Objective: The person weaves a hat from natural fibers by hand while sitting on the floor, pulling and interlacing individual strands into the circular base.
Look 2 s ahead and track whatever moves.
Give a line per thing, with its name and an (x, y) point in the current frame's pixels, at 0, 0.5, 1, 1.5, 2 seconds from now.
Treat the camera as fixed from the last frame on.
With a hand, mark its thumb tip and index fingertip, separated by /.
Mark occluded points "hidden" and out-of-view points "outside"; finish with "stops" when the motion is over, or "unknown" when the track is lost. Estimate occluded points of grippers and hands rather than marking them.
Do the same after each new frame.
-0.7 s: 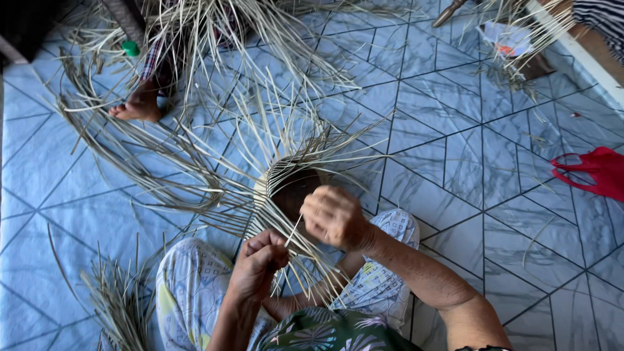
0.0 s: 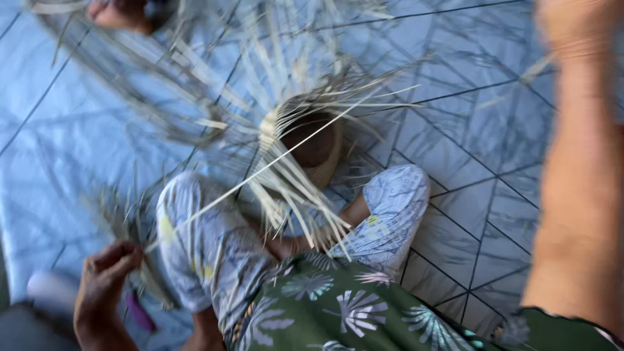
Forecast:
long pale fiber strand: (265, 168) (258, 195) (317, 157) (318, 155) (314, 147)
left hand: (140, 261)/(142, 261) (230, 212)/(231, 209) (193, 202)/(193, 199) (254, 177)/(245, 180) (253, 176)/(254, 175)

